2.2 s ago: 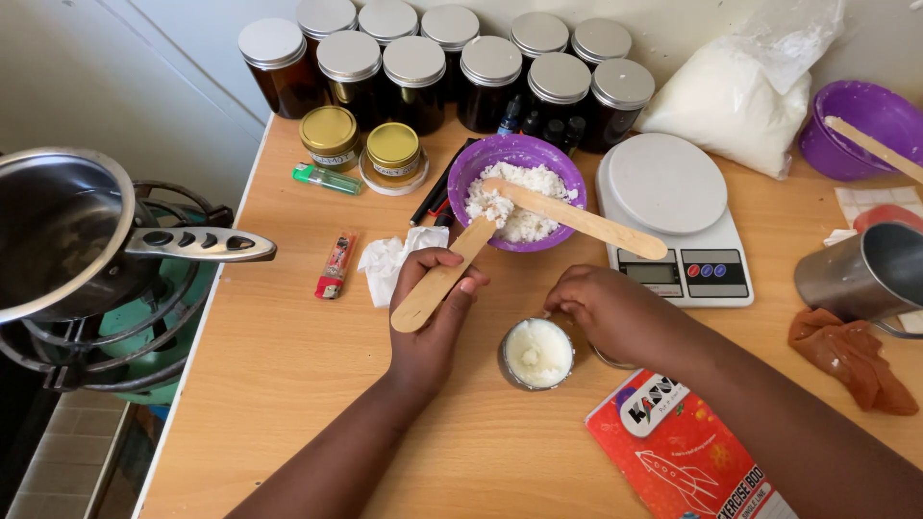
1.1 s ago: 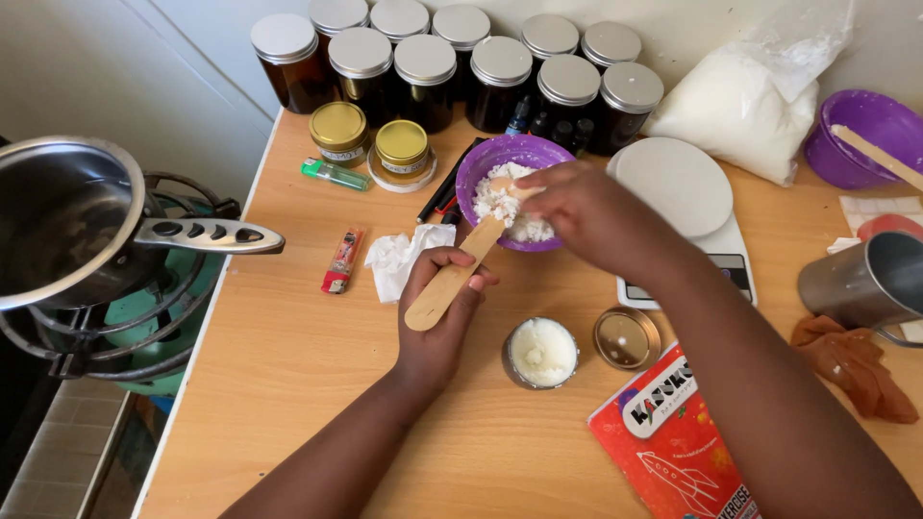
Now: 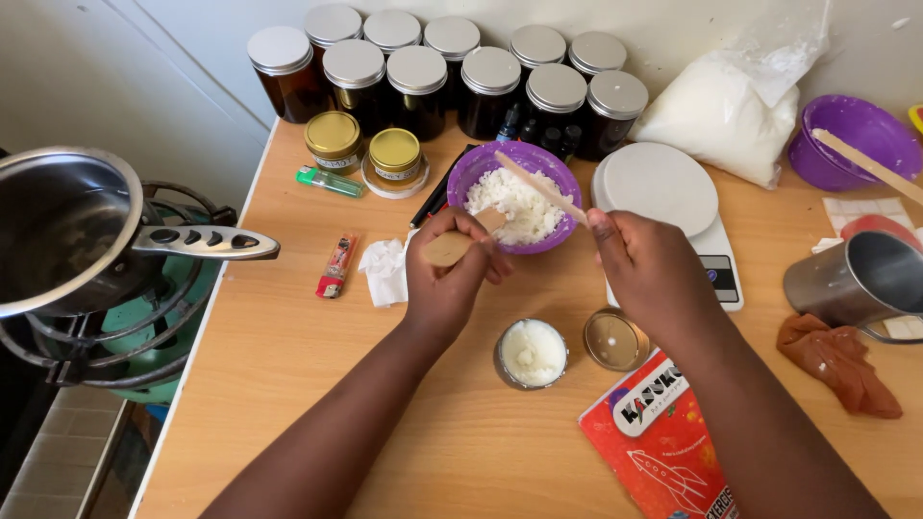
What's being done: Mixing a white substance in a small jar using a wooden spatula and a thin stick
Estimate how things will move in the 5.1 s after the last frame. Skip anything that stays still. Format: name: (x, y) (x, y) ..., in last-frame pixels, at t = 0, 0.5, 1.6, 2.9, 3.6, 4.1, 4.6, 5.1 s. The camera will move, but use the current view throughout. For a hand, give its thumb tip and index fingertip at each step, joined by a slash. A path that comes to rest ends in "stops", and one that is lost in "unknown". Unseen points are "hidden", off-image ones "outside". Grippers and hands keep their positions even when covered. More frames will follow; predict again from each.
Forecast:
wide wooden spatula: (463, 238) (468, 256) (475, 256) (469, 244) (471, 217) (464, 211) (473, 227) (521, 250)
thin flat wooden stick: (571, 211) (561, 227) (570, 224) (565, 214) (575, 217) (557, 212) (554, 215) (591, 216)
left hand: (491, 239)/(488, 247) (485, 270)/(484, 276) (489, 241)/(483, 276) (477, 235)/(478, 265) (466, 207)/(476, 231) (435, 196)/(461, 239) (457, 209)/(465, 262) (525, 267)/(510, 278)
right hand: (594, 215)/(589, 249) (581, 235)/(587, 260) (593, 234)/(593, 256) (594, 230)/(597, 251) (597, 228)/(603, 259) (586, 238)/(591, 262) (583, 238)/(586, 263) (620, 218)/(608, 256)

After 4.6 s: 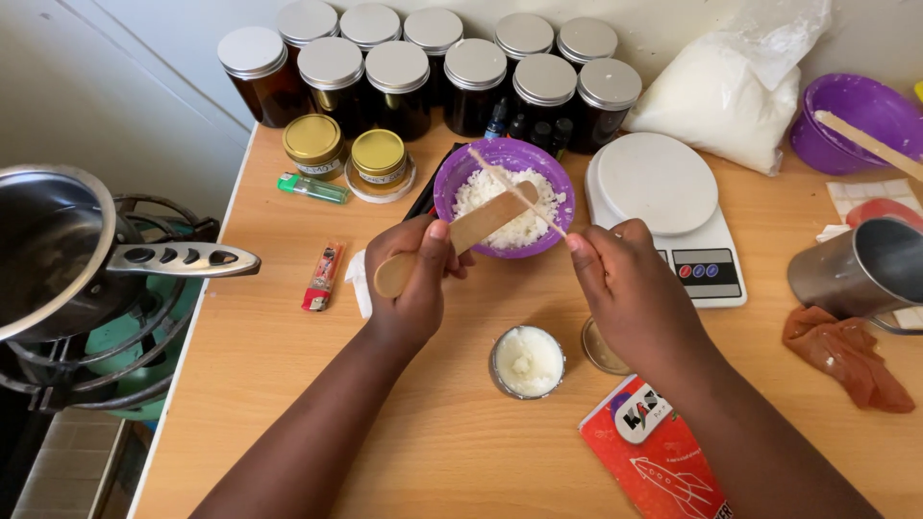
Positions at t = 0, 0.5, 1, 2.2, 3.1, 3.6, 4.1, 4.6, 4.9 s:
wide wooden spatula: (459, 236) (510, 259) (494, 244) (493, 247) (485, 230) (483, 227) (440, 218) (439, 220) (432, 212)
thin flat wooden stick: (545, 218) (584, 216) (615, 221) (597, 186) (643, 204) (643, 201) (581, 224) (585, 202) (590, 205)
left hand: (440, 218)/(452, 273) (514, 278)/(500, 288) (493, 256)/(475, 275) (488, 269)/(483, 274) (487, 256)/(485, 248) (486, 237)/(487, 247) (421, 238)/(424, 254) (422, 243)/(423, 259) (412, 241)/(414, 252)
right hand: (576, 241)/(582, 265) (615, 216)/(604, 257) (647, 215)/(648, 267) (642, 199)/(628, 231) (682, 222)/(671, 207) (674, 219)/(665, 216) (611, 242)/(622, 283) (623, 226)/(602, 213) (623, 225)/(621, 257)

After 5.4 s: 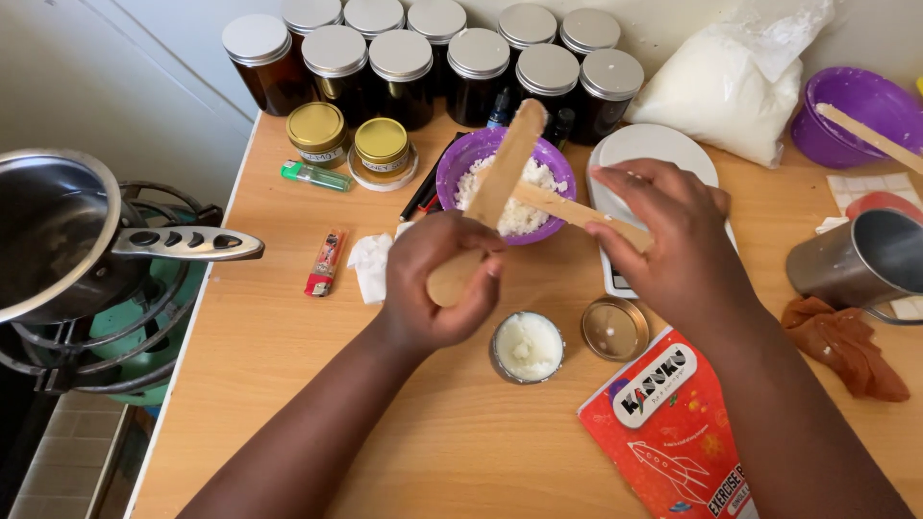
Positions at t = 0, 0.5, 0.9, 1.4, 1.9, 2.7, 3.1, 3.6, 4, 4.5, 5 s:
wide wooden spatula: (489, 202) (577, 214) (700, 277) (640, 309) (640, 269) (567, 316) (546, 316) (542, 314) (539, 312) (531, 312) (560, 283)
thin flat wooden stick: (583, 215) (554, 219) stops
small open jar of white wax: (526, 347) (526, 347) (526, 347) (524, 345) (518, 326) stops
left hand: (496, 260)/(499, 249) (523, 376)/(563, 181) (519, 359)/(509, 298) (533, 395)/(518, 275) (527, 370)/(508, 264) (534, 335)/(533, 308) (528, 329)/(516, 322) (525, 329)/(517, 322) (525, 328)/(518, 313) (533, 356)/(503, 272) (524, 375)/(503, 268)
right hand: (594, 231)/(594, 176) (596, 282)/(593, 261) (840, 219)/(797, 201) (710, 294)/(690, 275) (710, 237)/(680, 241) (600, 149)/(585, 166) (491, 168)/(470, 129) (503, 208)/(476, 134) (550, 146)/(519, 135) (553, 284)/(517, 295) (632, 213)/(571, 244)

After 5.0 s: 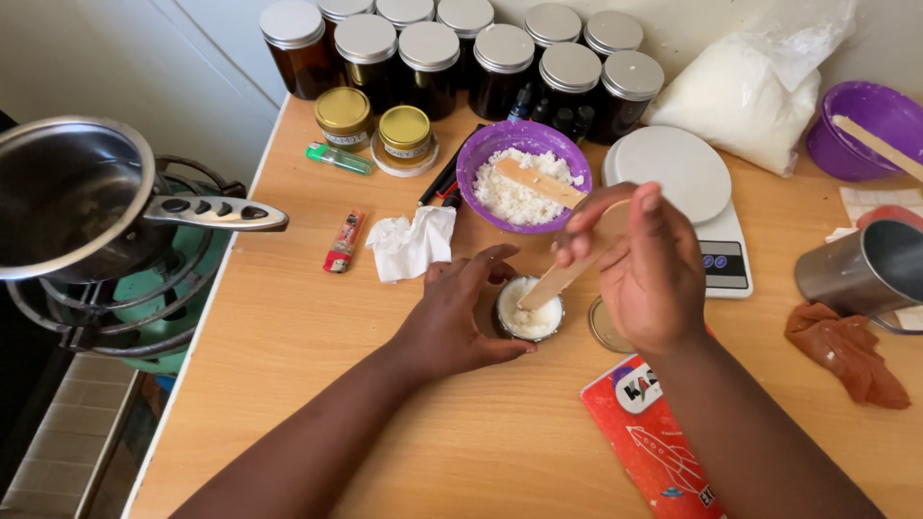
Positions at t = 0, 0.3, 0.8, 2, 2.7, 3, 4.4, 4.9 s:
wide wooden spatula: (574, 261) (613, 274) (601, 282) (615, 277) (615, 263) (614, 254) (646, 261) (655, 261)
left hand: (531, 356)/(517, 253) (530, 361)/(514, 247) (523, 352)/(513, 244) (528, 353)/(525, 263) (529, 351)/(526, 268) stops
right hand: (648, 195)/(587, 225) (741, 226)/(678, 276) (705, 249)/(652, 298) (707, 252)/(667, 267) (701, 209)/(662, 241) (711, 188)/(664, 224) (744, 208)/(696, 230) (764, 197)/(711, 222)

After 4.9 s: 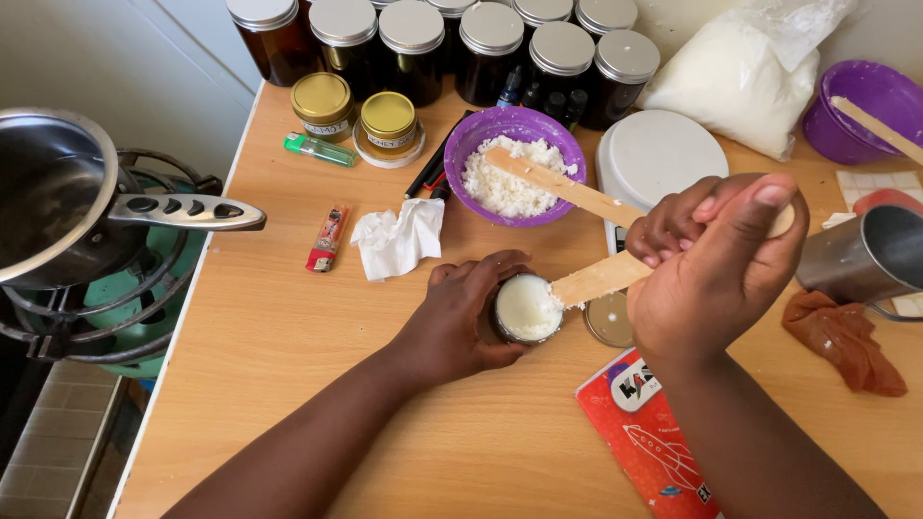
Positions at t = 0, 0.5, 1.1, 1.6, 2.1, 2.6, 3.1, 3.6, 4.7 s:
wide wooden spatula: (659, 259) (625, 275) (616, 253) (651, 243) (645, 264) (623, 256) (635, 240) (663, 261) (621, 250)
right hand: (781, 191)/(719, 217) (712, 222)/(666, 256) (718, 158)/(673, 199) (777, 158)/(713, 199) (736, 197)/(686, 232) (713, 169)/(667, 207) (745, 144)/(691, 187) (780, 185)/(714, 219) (707, 158)/(669, 196)

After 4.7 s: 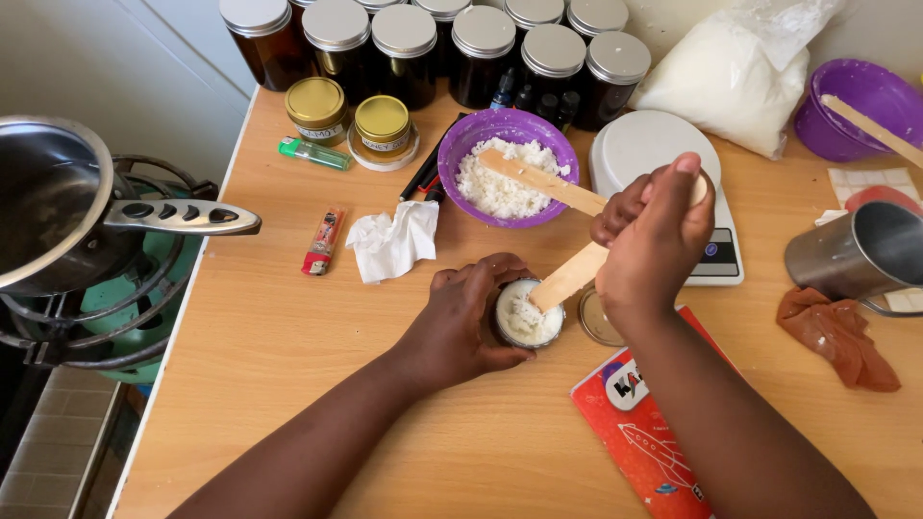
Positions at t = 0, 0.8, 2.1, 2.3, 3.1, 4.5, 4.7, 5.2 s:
wide wooden spatula: (611, 249) (643, 267) (612, 244) (634, 246) (628, 278) (633, 271) (620, 279) (614, 257)
right hand: (694, 157)/(657, 195) (739, 200)/(683, 236) (696, 150)/(659, 191) (741, 162)/(683, 202) (697, 230)/(664, 261) (723, 217)/(670, 247) (686, 232)/(659, 262) (695, 186)/(653, 223)

